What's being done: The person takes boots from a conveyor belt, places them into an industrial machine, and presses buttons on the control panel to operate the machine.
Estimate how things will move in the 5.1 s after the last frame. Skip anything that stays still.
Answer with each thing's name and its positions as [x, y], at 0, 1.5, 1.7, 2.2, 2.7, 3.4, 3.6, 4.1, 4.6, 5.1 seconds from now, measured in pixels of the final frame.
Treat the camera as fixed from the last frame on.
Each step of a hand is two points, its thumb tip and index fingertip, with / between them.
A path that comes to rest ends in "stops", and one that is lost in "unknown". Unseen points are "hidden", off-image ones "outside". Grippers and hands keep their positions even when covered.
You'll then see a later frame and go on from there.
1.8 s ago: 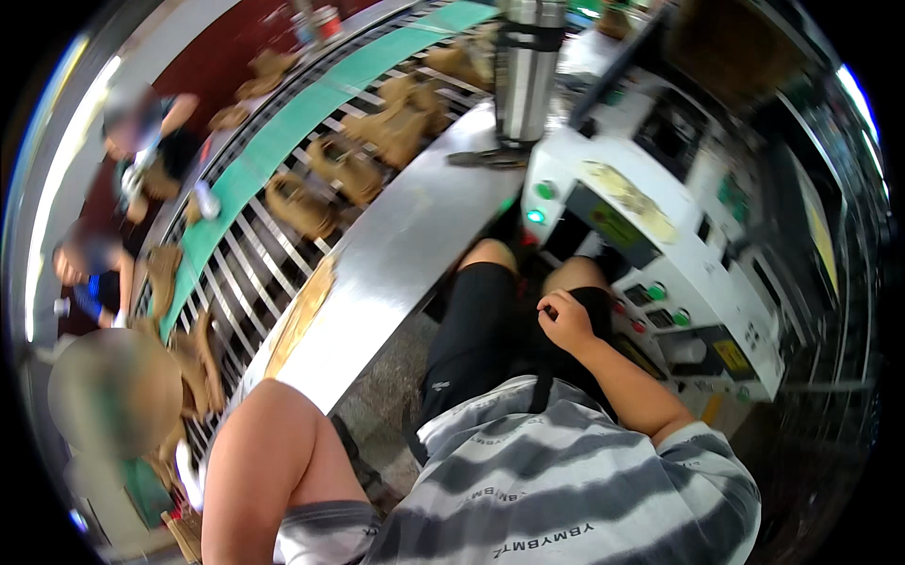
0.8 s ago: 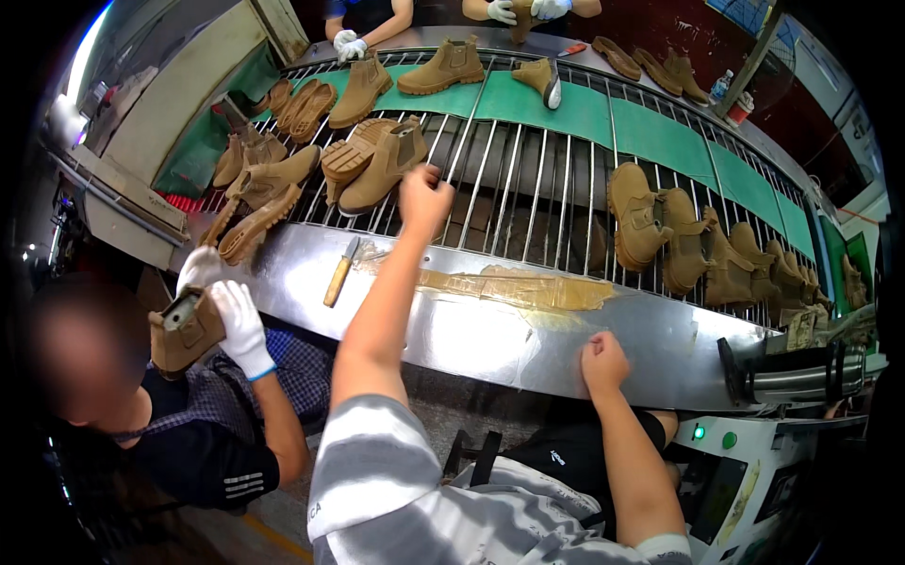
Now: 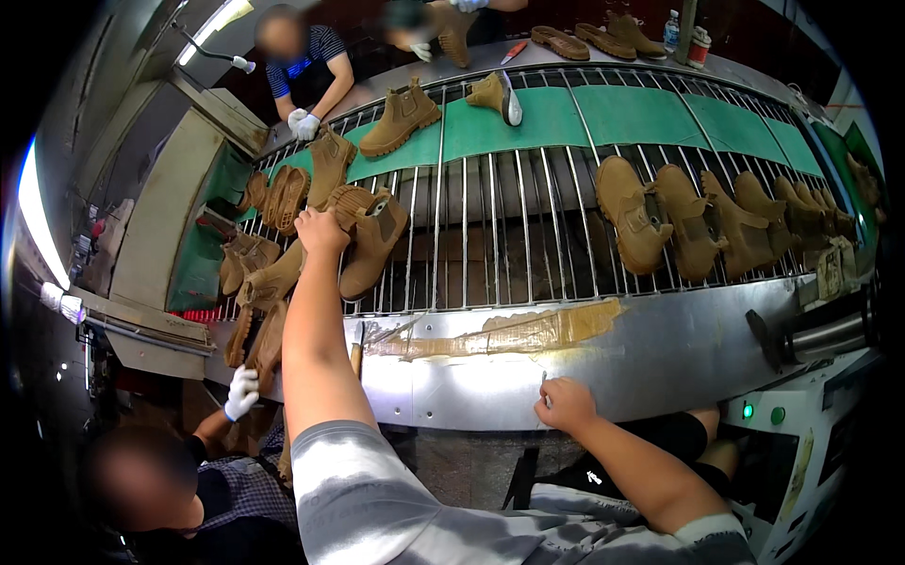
tan boot with side flap: [345, 208] hidden hidden hidden hidden hidden hidden hidden [774, 564] hidden
left hand: [336, 231]/[329, 215] [711, 508]/[731, 496] [710, 503]/[733, 490] [708, 536]/[731, 514] [714, 554]/[757, 523] outside outside outside/[743, 553] [716, 558]/[753, 535] [670, 412]/[671, 411]
right hand: [542, 399]/[548, 398] [768, 522]/[769, 472] [764, 533]/[774, 472] [747, 560]/[765, 500] outside/[766, 527] outside outside outside/[767, 549] outside/[768, 531] unknown

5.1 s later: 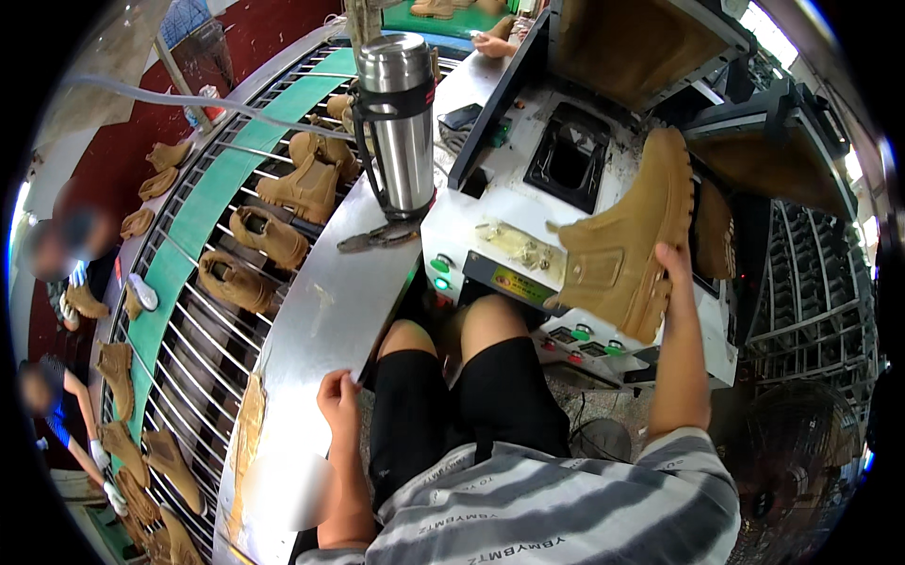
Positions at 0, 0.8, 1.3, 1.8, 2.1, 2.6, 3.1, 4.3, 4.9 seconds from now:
tan boot with side flap: [632, 243] [581, 145] [572, 143] [575, 142] [575, 142] hidden hidden hidden hidden
tan ankle boot: [713, 230] [713, 230] [713, 230] [713, 230] [713, 230] [703, 220] [726, 225] [174, 401] [192, 373]
left hand: [348, 375]/[351, 372] [324, 385]/[326, 382] [322, 384]/[324, 383] [385, 310]/[386, 300] [414, 288]/[429, 278] [410, 320]/[426, 316] [418, 322]/[430, 317] [178, 427]/[177, 414] [203, 378]/[187, 385]
right hand: [658, 243]/[661, 207] [565, 122]/[603, 120] [558, 126]/[588, 123] [669, 277]/[668, 267] [727, 306]/[723, 306] [718, 226]/[729, 228] [724, 236]/[753, 242] [243, 327]/[255, 290] [232, 318]/[239, 308]

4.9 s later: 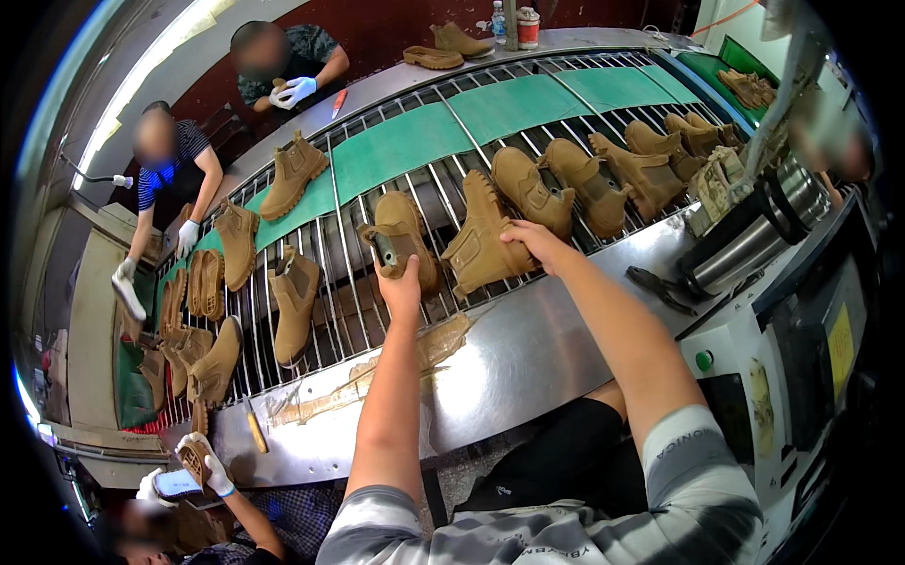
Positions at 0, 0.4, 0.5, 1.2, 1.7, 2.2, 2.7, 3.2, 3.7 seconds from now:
tan ankle boot: [400, 240] [433, 256] stops
tan boot with side flap: [485, 243] [619, 324] [652, 347] [780, 477] [772, 504] [774, 530] hidden [832, 472] [838, 475]
left hand: [415, 256]/[387, 246] [469, 317]/[445, 299] [507, 362]/[497, 342] [695, 495]/[722, 448] [700, 523]/[740, 476] [713, 532]/[748, 514] [617, 377]/[621, 377] [559, 363]/[563, 364] [635, 402]/[634, 402]
right hand: [506, 236]/[508, 229] [667, 360]/[629, 332] [687, 389]/[654, 353] [723, 532]/[769, 464] [721, 552]/[756, 491] outside/[764, 527] unknown

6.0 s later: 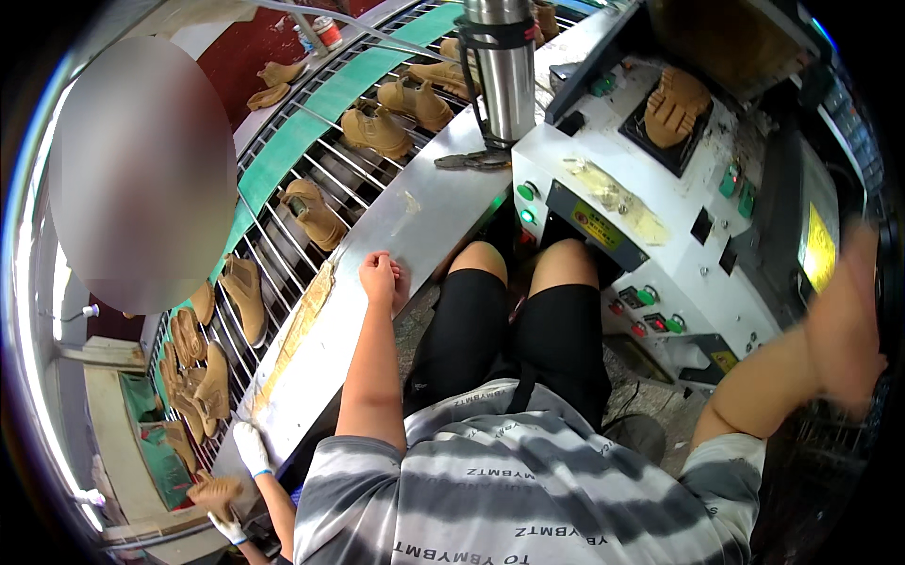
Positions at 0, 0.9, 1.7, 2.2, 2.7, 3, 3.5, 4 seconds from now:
tan boot with side flap: [676, 107] [689, 124] [409, 226] [332, 166] [347, 167] stops
left hand: [384, 257]/[389, 255] [396, 282]/[399, 279] [379, 259]/[399, 238] [354, 163]/[326, 172] [252, 200]/[262, 191] [195, 271]/[203, 276] [210, 249]/[221, 258] [204, 206]/[190, 205]

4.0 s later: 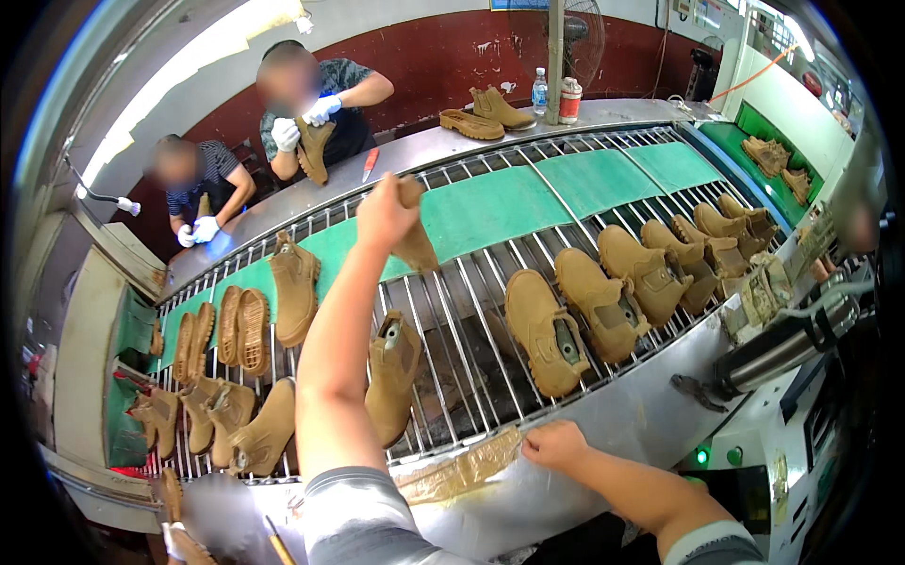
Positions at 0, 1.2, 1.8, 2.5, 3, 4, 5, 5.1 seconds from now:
tan boot with elastic panel: [412, 233] [775, 553] [780, 556] hidden hidden [826, 412] [838, 425] [838, 425]
left hand: [413, 208]/[391, 188] outside outside/[749, 559] unknown

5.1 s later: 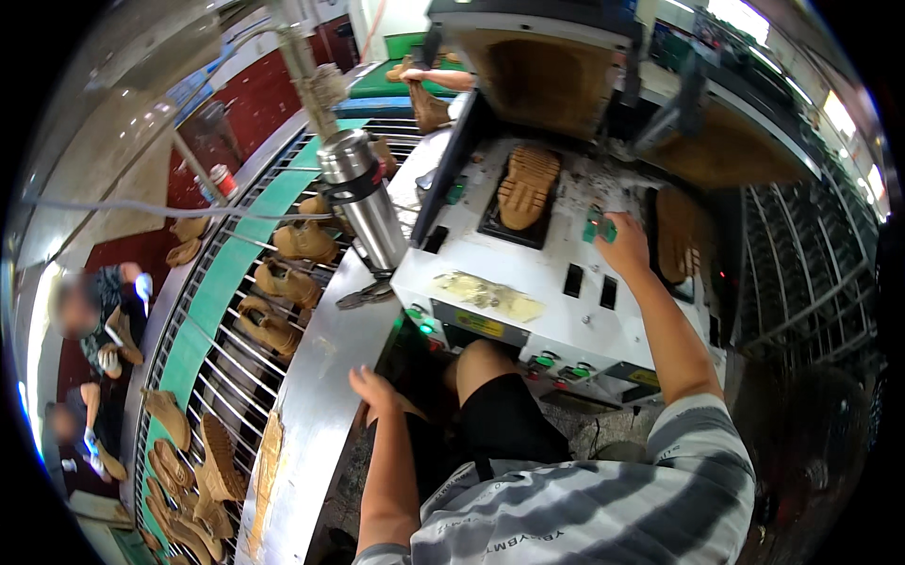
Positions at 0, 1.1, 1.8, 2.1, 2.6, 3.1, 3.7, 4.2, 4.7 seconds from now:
tan boot with side flap: [676, 236] [677, 231] [713, 261] [682, 273] [253, 403] [233, 378] stops
tan boot with side flap: [216, 460] [216, 460] [216, 460] [216, 460] [216, 460] [216, 460] [230, 461] [222, 451] [306, 482]
left hand: [359, 368]/[353, 366] [409, 315]/[418, 312] [423, 386]/[432, 381] [459, 405]/[464, 392] [251, 430]/[253, 414] [256, 382]/[236, 385] [226, 491]/[232, 492] [218, 459]/[219, 458] [327, 537]/[307, 506]
right hand: [596, 237]/[608, 211] [675, 244]/[699, 225] [686, 287]/[723, 276] [657, 304]/[679, 286] [404, 436]/[394, 416] [179, 479]/[200, 503] [284, 488]/[308, 494] [420, 444]/[433, 450] [319, 471]/[308, 468]

